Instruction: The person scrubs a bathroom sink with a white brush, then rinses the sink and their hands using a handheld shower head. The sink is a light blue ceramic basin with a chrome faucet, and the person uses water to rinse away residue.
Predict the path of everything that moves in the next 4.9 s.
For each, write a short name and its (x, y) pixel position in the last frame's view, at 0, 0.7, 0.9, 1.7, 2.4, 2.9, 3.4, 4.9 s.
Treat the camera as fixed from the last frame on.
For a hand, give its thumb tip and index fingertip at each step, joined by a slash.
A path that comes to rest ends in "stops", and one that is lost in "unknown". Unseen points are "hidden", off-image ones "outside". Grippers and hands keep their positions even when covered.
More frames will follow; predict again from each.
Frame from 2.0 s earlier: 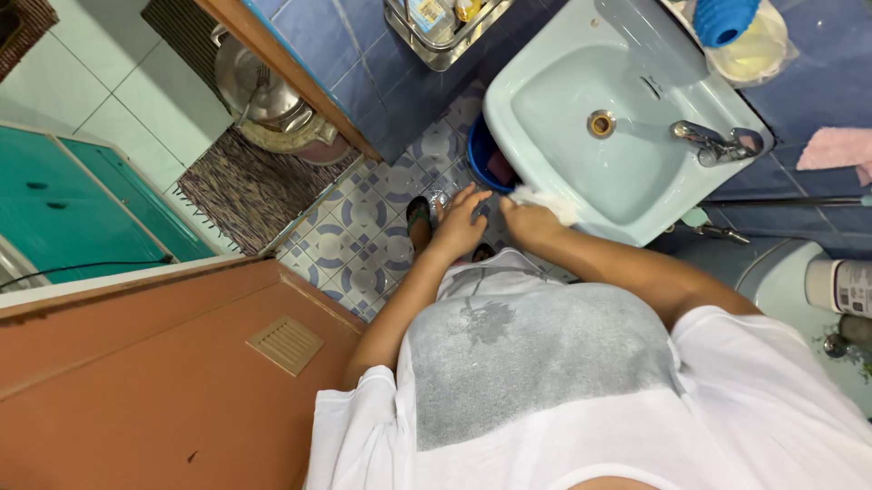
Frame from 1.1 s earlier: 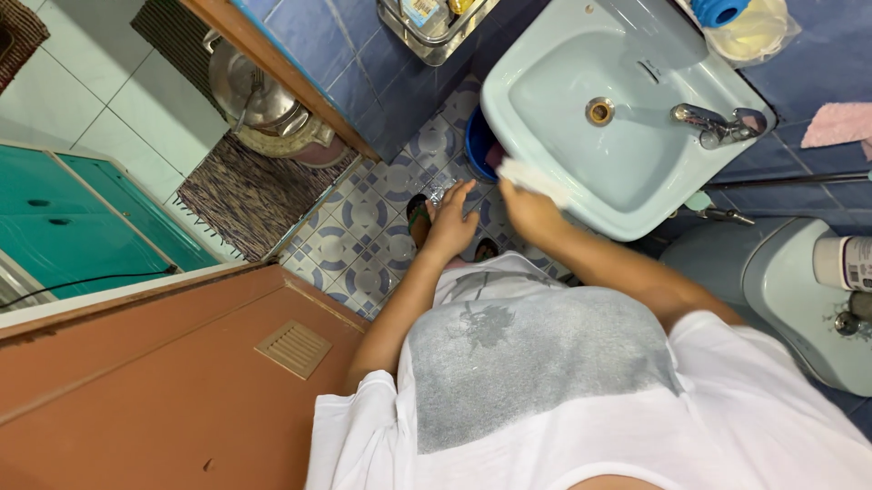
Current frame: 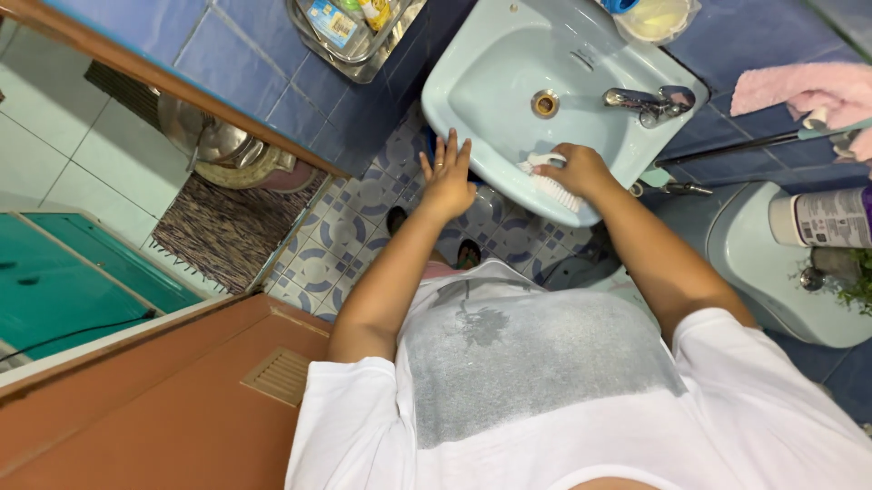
white scrub brush: (552, 182) (489, 105) (489, 91) (545, 72) (577, 60) outside outside (452, 35)
left hand: (466, 188)/(465, 141) (453, 176)/(460, 128) (459, 147)/(462, 98) (501, 150)/(482, 90) (502, 149)/(482, 90) (500, 150)/(480, 91) (499, 152)/(480, 92) (445, 138)/(418, 100)
right hand: (537, 172)/(553, 157) (485, 113)/(495, 100) (482, 96)/(493, 87) (552, 82)/(557, 65) (567, 75)/(582, 53) (518, 9)/outside (517, 11)/outside (453, 42)/(459, 21)

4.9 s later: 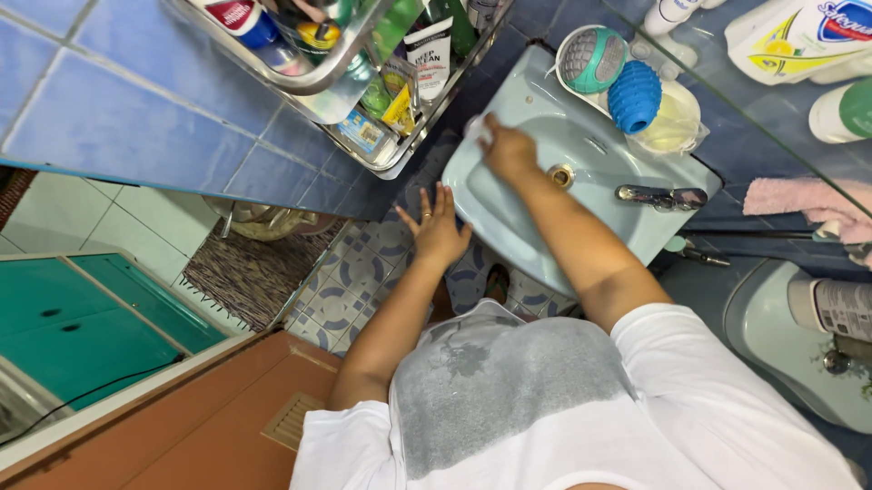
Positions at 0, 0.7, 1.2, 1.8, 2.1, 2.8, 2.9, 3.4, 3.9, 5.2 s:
white scrub brush: (480, 131) (532, 194) (523, 206) (530, 164) (548, 206) (502, 183) (523, 201) (537, 158) (541, 209) (560, 171)
right hand: (480, 137)/(487, 118) (523, 200)/(533, 185) (519, 215)/(526, 204) (525, 161)/(541, 157) (540, 210)/(554, 195) (494, 187)/(509, 177) (513, 205)/(527, 194) (527, 159)/(545, 158) (534, 217)/(547, 203) (564, 183)/(572, 170)

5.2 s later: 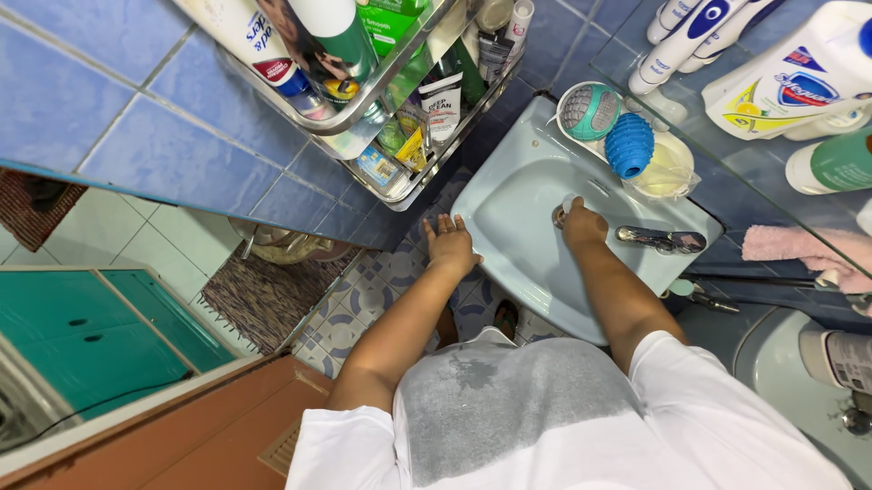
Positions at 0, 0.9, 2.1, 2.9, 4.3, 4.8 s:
white scrub brush: (567, 207) (582, 224) (536, 208) (544, 198) (524, 245) (568, 216)
right hand: (570, 219)/(579, 207) (575, 239)/(589, 224) (528, 215)/(541, 201) (537, 204)/(550, 193) (516, 249)/(527, 242) (563, 221)/(576, 218)

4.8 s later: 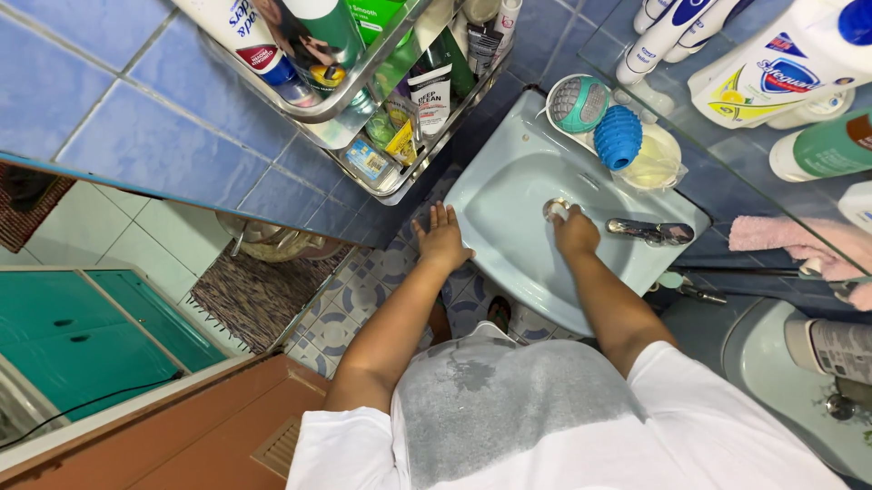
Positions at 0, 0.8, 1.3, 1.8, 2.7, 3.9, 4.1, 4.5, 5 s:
white scrub brush: (559, 211) (541, 194) (547, 215) (499, 219) (483, 213) (542, 243) (544, 223) (532, 206) (549, 279)
left hand: (472, 256)/(446, 205) (472, 256)/(448, 205) (472, 257)/(449, 204) (474, 255)/(450, 201) (473, 256)/(451, 201) (474, 256)/(454, 201) (473, 256)/(454, 200) (472, 259)/(453, 203) (513, 288)/(500, 255)
right hand: (553, 216)/(567, 212) (534, 198)/(550, 189) (540, 222)/(554, 212) (486, 223)/(500, 218) (473, 216)/(487, 212) (532, 246)/(546, 239) (538, 230)/(554, 218) (526, 212)/(540, 205) (538, 269)/(543, 245)

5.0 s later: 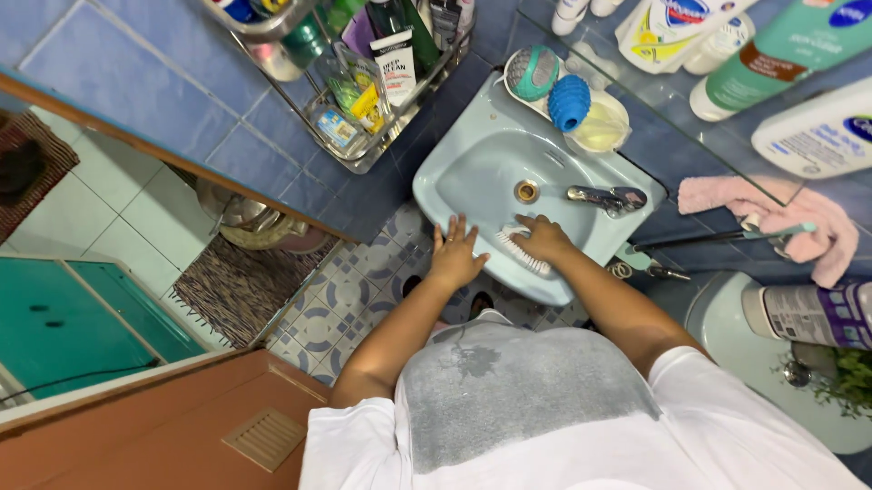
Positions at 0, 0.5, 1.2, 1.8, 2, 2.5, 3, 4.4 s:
white scrub brush: (523, 249) (545, 218) (572, 241) (585, 265) (616, 229) (645, 249) (648, 224) (654, 209)
left hand: (487, 257)/(474, 226) (488, 266)/(483, 230) (487, 264)/(491, 227) (520, 290)/(515, 239) (523, 289)/(516, 242) stops
right hand: (512, 239)/(517, 217) (550, 232)/(545, 218) (570, 266)/(565, 238) (579, 281)/(583, 258) (603, 249)/(608, 226) (639, 255)/(658, 233) (641, 235)/(654, 212) (648, 224)/(650, 204)

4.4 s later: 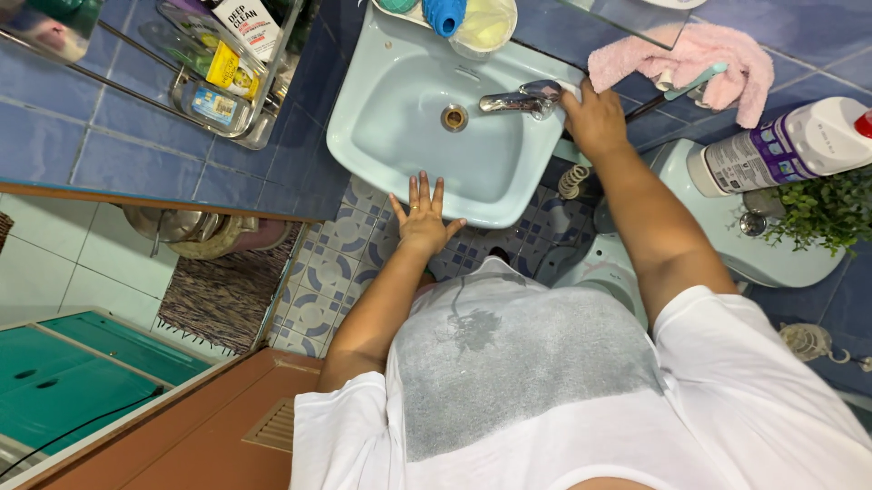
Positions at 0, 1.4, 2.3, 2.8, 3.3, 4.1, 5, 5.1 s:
white scrub brush: (571, 95) (554, 71) (580, 86) (541, 184) (466, 155) (496, 55) (445, 110) (441, 116)
chrome faucet handle: (544, 91) (544, 91) (544, 91) (544, 91) (544, 91) hidden (506, 64) (518, 61)
left hand: (466, 221)/(440, 178) (472, 222)/(443, 179) (471, 221)/(442, 177) (526, 210)/(520, 189) (484, 184)/(455, 150) (475, 66)/(496, 35) (443, 107)/(427, 88) (438, 113)/(424, 95)
right hand: (571, 114)/(565, 91) (552, 84)/(553, 57) (574, 106)/(578, 73) (546, 172)/(557, 164) (491, 169)/(470, 170) (479, 102)/(497, 51) (509, 72)/(520, 59) (517, 89)/(529, 72)

